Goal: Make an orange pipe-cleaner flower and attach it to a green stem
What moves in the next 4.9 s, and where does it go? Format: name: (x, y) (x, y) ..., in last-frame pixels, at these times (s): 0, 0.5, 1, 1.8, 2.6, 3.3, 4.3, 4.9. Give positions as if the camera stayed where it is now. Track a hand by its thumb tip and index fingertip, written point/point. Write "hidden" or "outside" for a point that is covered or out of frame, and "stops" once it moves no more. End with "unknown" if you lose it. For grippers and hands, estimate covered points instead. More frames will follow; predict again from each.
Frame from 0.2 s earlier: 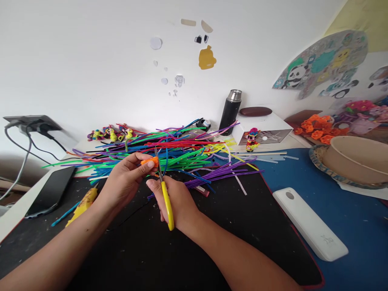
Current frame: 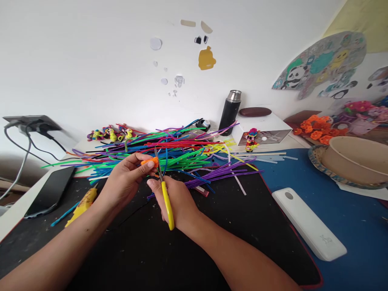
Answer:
orange pipe-cleaner flower: (151, 162) (146, 158) (145, 155) (145, 154) (149, 158) (151, 159) (143, 156) (146, 158)
left hand: (157, 162)/(151, 162) (144, 151)/(146, 155) (144, 152)/(146, 151) (144, 152)/(143, 157) (151, 155)/(147, 160) (153, 156)/(146, 162) (142, 148)/(140, 158) (145, 151)/(140, 160)
right hand: (146, 181)/(154, 194) (151, 172)/(152, 189) (150, 175)/(145, 183) (142, 181)/(149, 191) (142, 184)/(150, 190) (148, 183)/(152, 191) (149, 173)/(152, 188) (143, 180)/(152, 192)

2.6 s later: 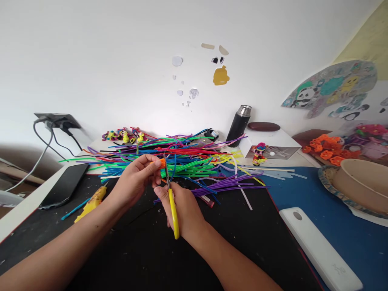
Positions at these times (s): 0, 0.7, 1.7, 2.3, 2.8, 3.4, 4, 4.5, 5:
scissors with red and yellow handles: (170, 194) (171, 195) (174, 189) (172, 192) (171, 194) (172, 195) (180, 188) (177, 189) (173, 191)
orange pipe-cleaner flower: (162, 163) (163, 165) (156, 161) (158, 163) (163, 165) (164, 166) (159, 164) (157, 161) (151, 158)
left hand: (164, 160)/(159, 164) (166, 161)/(158, 167) (157, 153)/(152, 162) (160, 156)/(153, 164) (165, 161)/(158, 167) (165, 161)/(158, 167) (166, 166)/(163, 160) (163, 162)/(165, 156) (156, 155)/(154, 156)
right hand: (152, 187)/(157, 194) (157, 187)/(159, 195) (161, 178)/(159, 192) (155, 184)/(159, 196) (152, 186)/(157, 196) (157, 185)/(158, 199) (170, 174)/(167, 191) (164, 177)/(161, 191) (160, 183)/(156, 186)

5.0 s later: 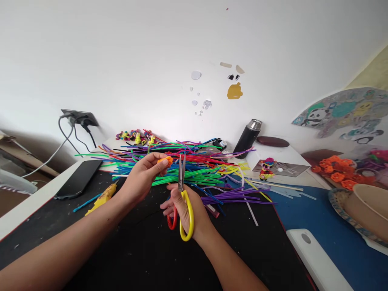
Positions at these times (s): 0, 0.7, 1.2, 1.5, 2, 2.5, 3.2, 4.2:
orange pipe-cleaner flower: (166, 162) (170, 167) (171, 168) (171, 169) (172, 169) (171, 170) (169, 167) (169, 172)
left hand: (172, 160)/(168, 160) (177, 167)/(171, 166) (179, 168)/(171, 168) (181, 170)/(171, 169) (181, 169)/(170, 170) (181, 170)/(170, 171) (171, 159)/(167, 165) (173, 161)/(167, 170)
right hand: (173, 187)/(165, 189) (163, 191)/(165, 195) (162, 191)/(165, 196) (163, 191)/(166, 198) (164, 189)/(165, 199) (166, 190)/(165, 199) (172, 182)/(168, 197) (156, 198)/(166, 198)

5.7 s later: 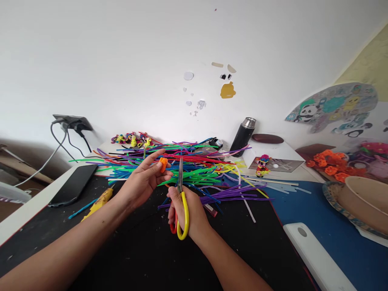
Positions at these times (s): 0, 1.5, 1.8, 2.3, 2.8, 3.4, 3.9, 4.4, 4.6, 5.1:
scissors with red and yellow handles: (181, 196) (182, 196) (183, 195) (187, 191) stops
orange pipe-cleaner flower: (162, 165) (169, 169) (170, 169) (173, 174) (177, 178) (174, 177) stops
left hand: (166, 163)/(166, 150) (174, 174)/(172, 163) (174, 173)/(174, 165) (176, 179)/(177, 166) (177, 178)/(181, 169) (177, 177)/(180, 176) (176, 173)/(180, 175) (175, 172)/(179, 176) (176, 174)/(179, 178) (176, 176)/(179, 180)
right hand: (168, 184)/(167, 197) (171, 183)/(169, 196) (172, 182)/(169, 194) (176, 178)/(175, 189) (179, 177)/(175, 186) (176, 179)/(173, 184) (175, 180)/(172, 183) (175, 181)/(171, 181) (173, 182)/(171, 182) (171, 182)/(173, 185)

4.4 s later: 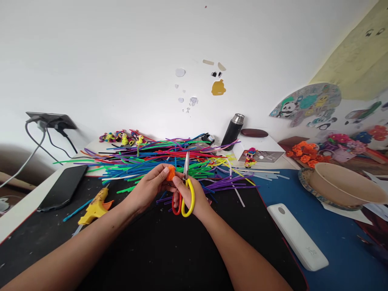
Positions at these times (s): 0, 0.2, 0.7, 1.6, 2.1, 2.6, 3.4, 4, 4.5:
orange pipe-cleaner flower: (170, 173) (171, 173) (171, 175) (177, 174) (176, 177) (176, 178) (178, 178) (175, 174) (174, 175)
left hand: (173, 168)/(176, 171) (174, 169)/(176, 173) (173, 171)/(176, 175) (180, 176)/(184, 172) (181, 179)/(182, 179) (183, 183)/(182, 178) (181, 176)/(183, 178) (180, 175)/(180, 177) (183, 179)/(178, 178)
right hand: (172, 175)/(167, 177) (170, 177)/(168, 178) (169, 177)/(170, 180) (179, 169)/(179, 186) (179, 169)/(178, 188) (181, 169)/(178, 193) (180, 168)/(179, 192) (182, 167)/(177, 189) (180, 168)/(176, 192)

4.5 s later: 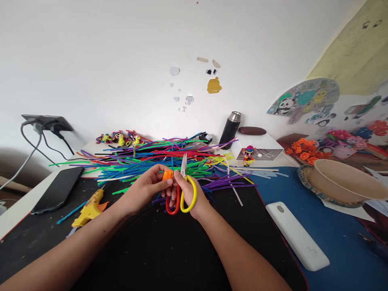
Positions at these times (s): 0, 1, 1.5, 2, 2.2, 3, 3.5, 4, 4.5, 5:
left hand: (176, 179)/(172, 178) (172, 177)/(168, 165) (172, 180)/(168, 169) (173, 183)/(173, 168) (172, 184)/(173, 170) (173, 186)/(172, 172) (171, 186)/(170, 174) (172, 186)/(173, 172) (171, 185)/(171, 176) (171, 186)/(173, 177)
right hand: (174, 167)/(171, 192) (174, 168)/(171, 185) (173, 168)/(171, 182) (166, 175)/(168, 183) (166, 175)/(167, 183) (167, 175)/(170, 189) (168, 174)/(170, 198) (169, 174)/(171, 191) (169, 174)/(168, 191) (168, 175)/(168, 192)

